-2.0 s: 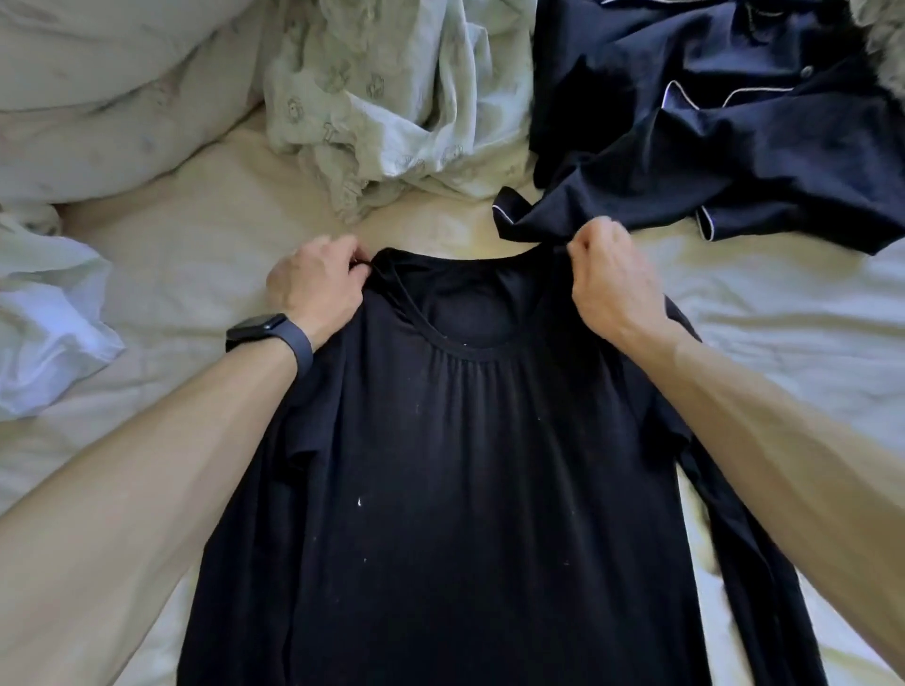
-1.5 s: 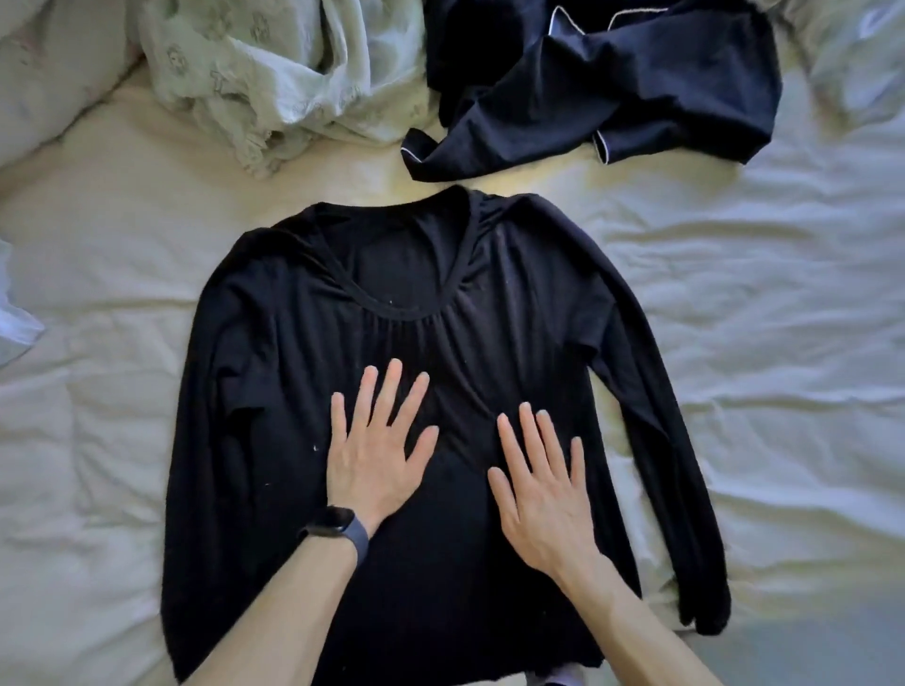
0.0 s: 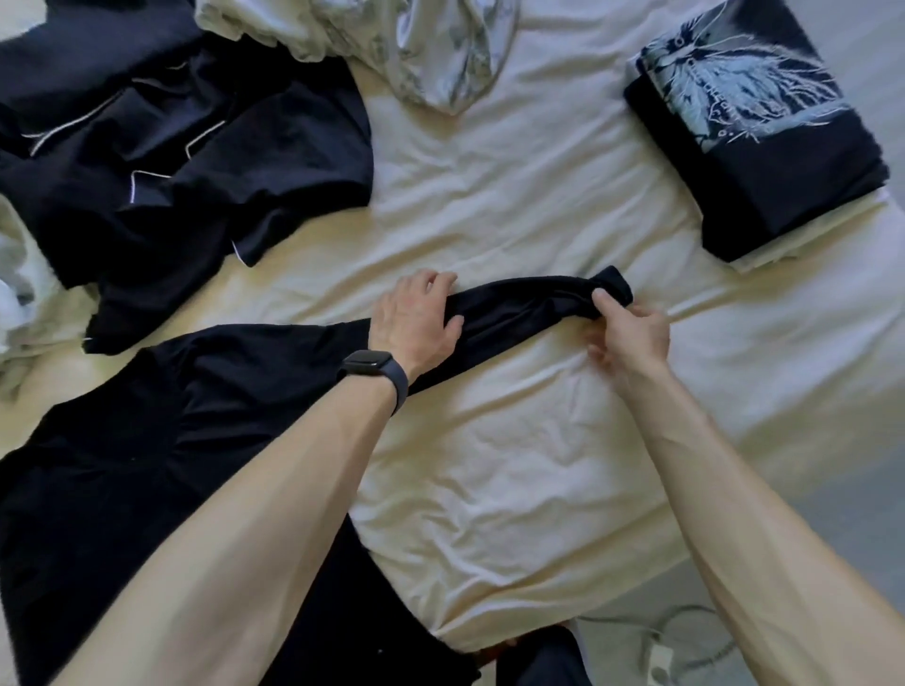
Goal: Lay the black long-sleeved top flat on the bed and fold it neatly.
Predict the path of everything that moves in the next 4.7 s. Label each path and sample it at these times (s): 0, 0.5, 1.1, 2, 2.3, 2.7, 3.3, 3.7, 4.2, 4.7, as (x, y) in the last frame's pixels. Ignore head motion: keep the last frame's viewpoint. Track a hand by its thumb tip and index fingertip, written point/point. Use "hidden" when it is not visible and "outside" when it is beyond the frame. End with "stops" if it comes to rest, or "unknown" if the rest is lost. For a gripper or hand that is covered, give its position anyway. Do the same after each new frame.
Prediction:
black long-sleeved top: (184, 523) (192, 426) (184, 372) (219, 497) (135, 570) (159, 625) (213, 561) (201, 575) (213, 551) (208, 548)
left hand: (464, 311)/(455, 278) (471, 267)/(457, 249) (511, 217)/(507, 216) (460, 341)/(441, 294) (361, 294)/(395, 326) (116, 657)/(145, 643) outside (180, 545)/(161, 512) (202, 409)/(197, 406) (201, 379)/(201, 394)
right hand: (594, 286)/(606, 305) (588, 213)/(629, 223) (614, 217)/(628, 221) (609, 218)/(621, 219) (438, 270)/(449, 255) outside/(217, 640) (290, 621)/(310, 583) (268, 473)/(280, 479) (251, 464)/(273, 464) (267, 461)/(277, 454)

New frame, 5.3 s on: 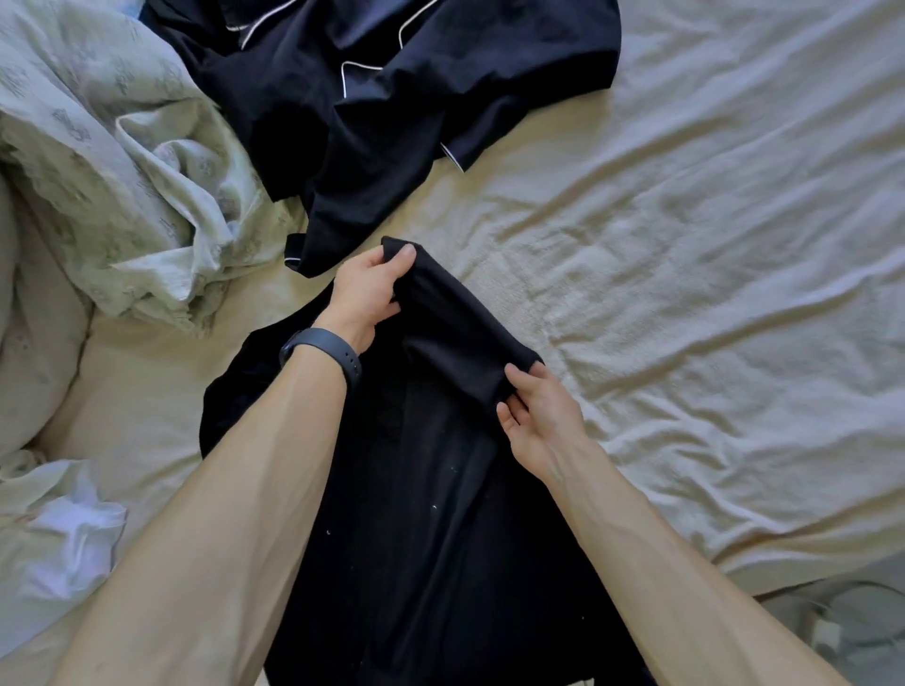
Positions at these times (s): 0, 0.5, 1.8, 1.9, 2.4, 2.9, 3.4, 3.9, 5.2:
black long-sleeved top: (431, 474) (431, 488) (421, 524) (421, 522) (427, 519) (421, 530) outside outside (441, 520)
left hand: (414, 250)/(422, 252) (401, 365)/(396, 374) outside outside outside outside outside outside (322, 556)/(283, 536)
right hand: (502, 372)/(514, 359) (474, 406)/(504, 405) outside outside outside outside outside outside (330, 477)/(346, 424)

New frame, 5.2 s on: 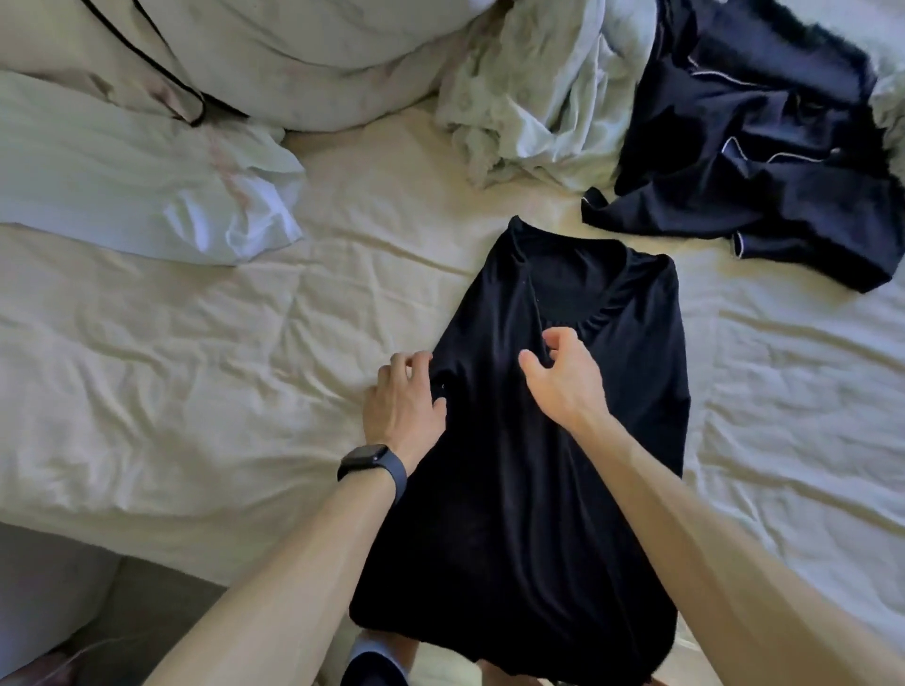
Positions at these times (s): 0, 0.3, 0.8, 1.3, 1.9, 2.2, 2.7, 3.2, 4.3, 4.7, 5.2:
black long-sleeved top: (537, 446) (531, 425) (518, 413) (521, 414) (533, 423) (533, 430) (531, 440) (530, 453) (545, 388) (549, 351) (545, 340)
left hand: (441, 393)/(425, 355) (412, 348)/(417, 342) (416, 336)/(407, 342) (403, 331)/(400, 335) (452, 356)/(461, 318) (398, 450)/(382, 416) (396, 559)/(382, 567) (374, 616)/(372, 616) (426, 318)/(428, 324) (437, 241)/(439, 243) (461, 231)/(447, 225)
right hand: (521, 345)/(546, 325) (497, 254)/(512, 264) (471, 255)/(486, 251) (463, 233)/(476, 232) (549, 550)/(567, 506) (629, 607)/(671, 611) (609, 650)/(615, 655) (627, 678)/(627, 661) (692, 414)/(700, 418) (691, 322)/(693, 320) (664, 280)/(688, 272)

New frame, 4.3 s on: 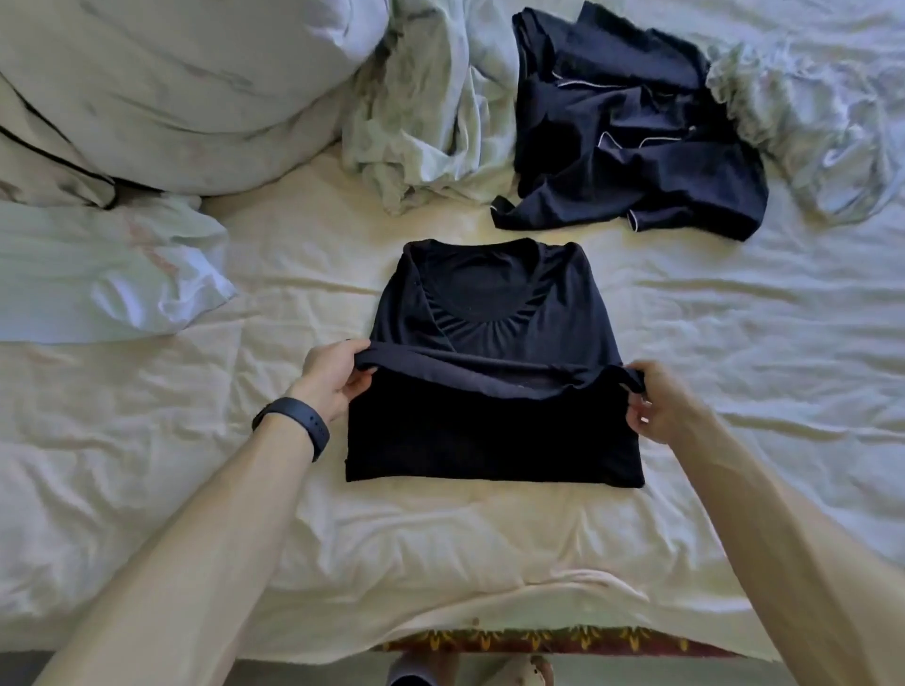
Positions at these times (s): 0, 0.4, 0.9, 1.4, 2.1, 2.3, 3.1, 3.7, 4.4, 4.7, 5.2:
black long-sleeved top: (492, 382) (491, 348) (487, 340) (488, 331) (487, 319) (485, 317) (487, 320) (482, 343) stops
left hand: (368, 341)/(371, 346) (367, 269)/(368, 271) (388, 256)/(375, 253) (368, 231)/(364, 236) (379, 281)/(349, 285) (371, 377)/(349, 397) (348, 413)/(342, 419) (439, 382)/(412, 346) (419, 280)/(409, 252) (533, 368)/(514, 317) (611, 419)/(620, 412)
right hand: (623, 375)/(629, 377) (607, 296)/(608, 293) (577, 264)/(597, 253) (601, 229)/(599, 248) (603, 272)/(621, 281) (610, 371)/(616, 386) (613, 423)/(613, 424) (553, 389)/(579, 368) (531, 285)/(544, 255) (599, 291)/(621, 291) (577, 297)/(582, 304)

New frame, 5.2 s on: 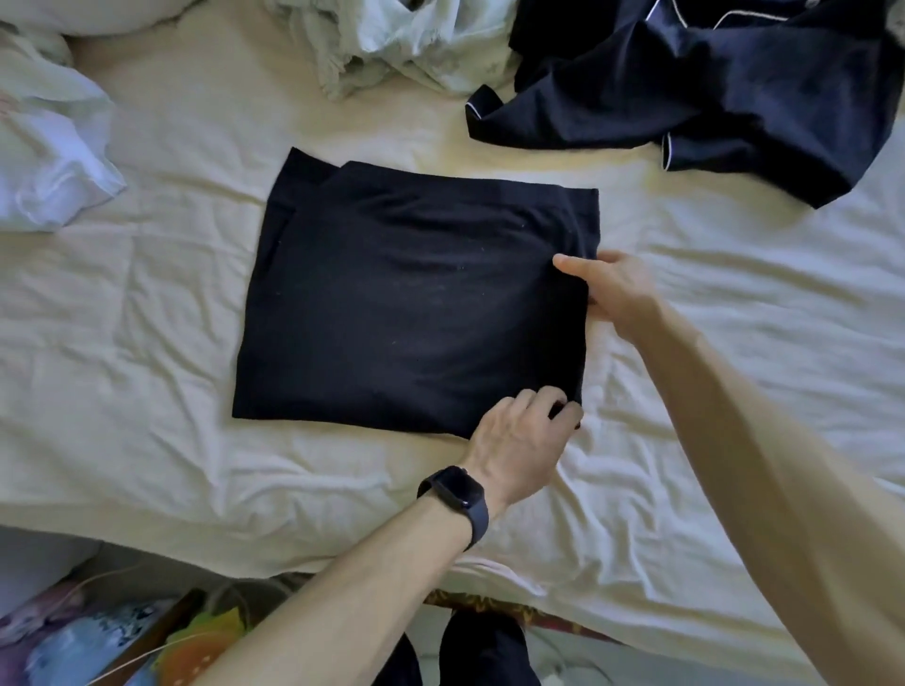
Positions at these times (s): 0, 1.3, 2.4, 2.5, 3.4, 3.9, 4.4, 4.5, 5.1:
black long-sleeved top: (421, 300) (295, 308) (339, 316) (336, 325) (263, 590) (287, 504) (315, 456) (314, 458) (322, 454)
left hand: (547, 432)/(560, 425) (227, 399)/(230, 397) (261, 388)/(251, 378) (250, 397)/(254, 391) (144, 672)/(161, 638) (221, 443)/(234, 442) (260, 377)/(251, 399) (270, 388)/(255, 391) (280, 438)/(278, 388)
right hand: (555, 261)/(562, 268) (257, 209)/(275, 186) (371, 414)/(376, 430) (374, 427)/(379, 448) outside (362, 494)/(375, 497) (404, 430)/(411, 447) (400, 430)/(419, 444) (372, 452)/(408, 418)

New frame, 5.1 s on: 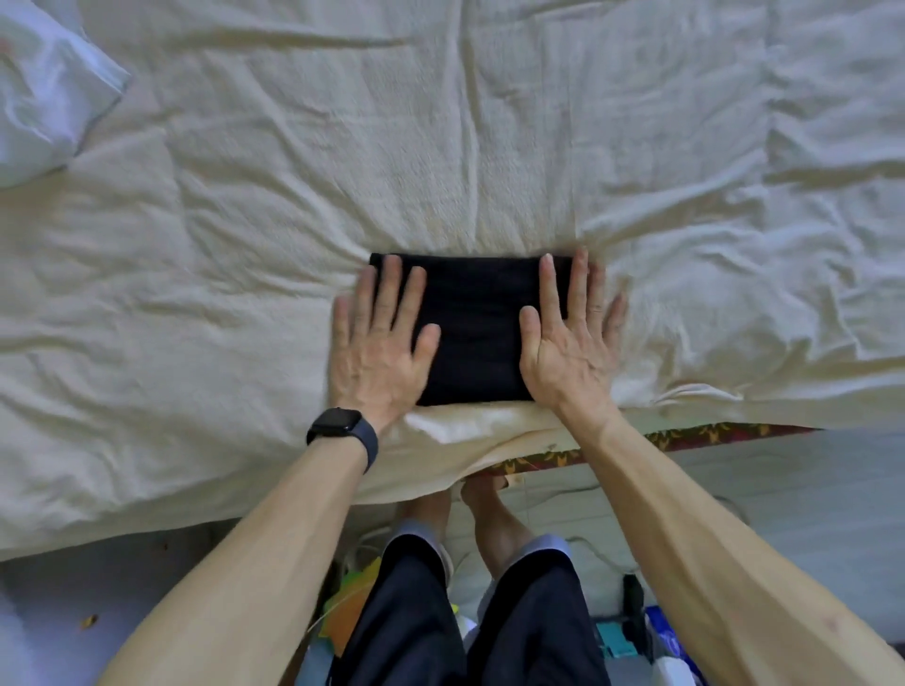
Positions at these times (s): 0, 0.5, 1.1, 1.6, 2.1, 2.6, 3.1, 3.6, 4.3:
black long-sleeved top: (477, 330) (481, 329) (686, 343) hidden hidden outside outside outside outside
left hand: (424, 329)/(402, 273) (426, 313)/(411, 311) (631, 285)/(597, 223) unknown
right hand: (530, 310)/(558, 259) (540, 317)/(552, 292) (826, 362)/(836, 299) unknown

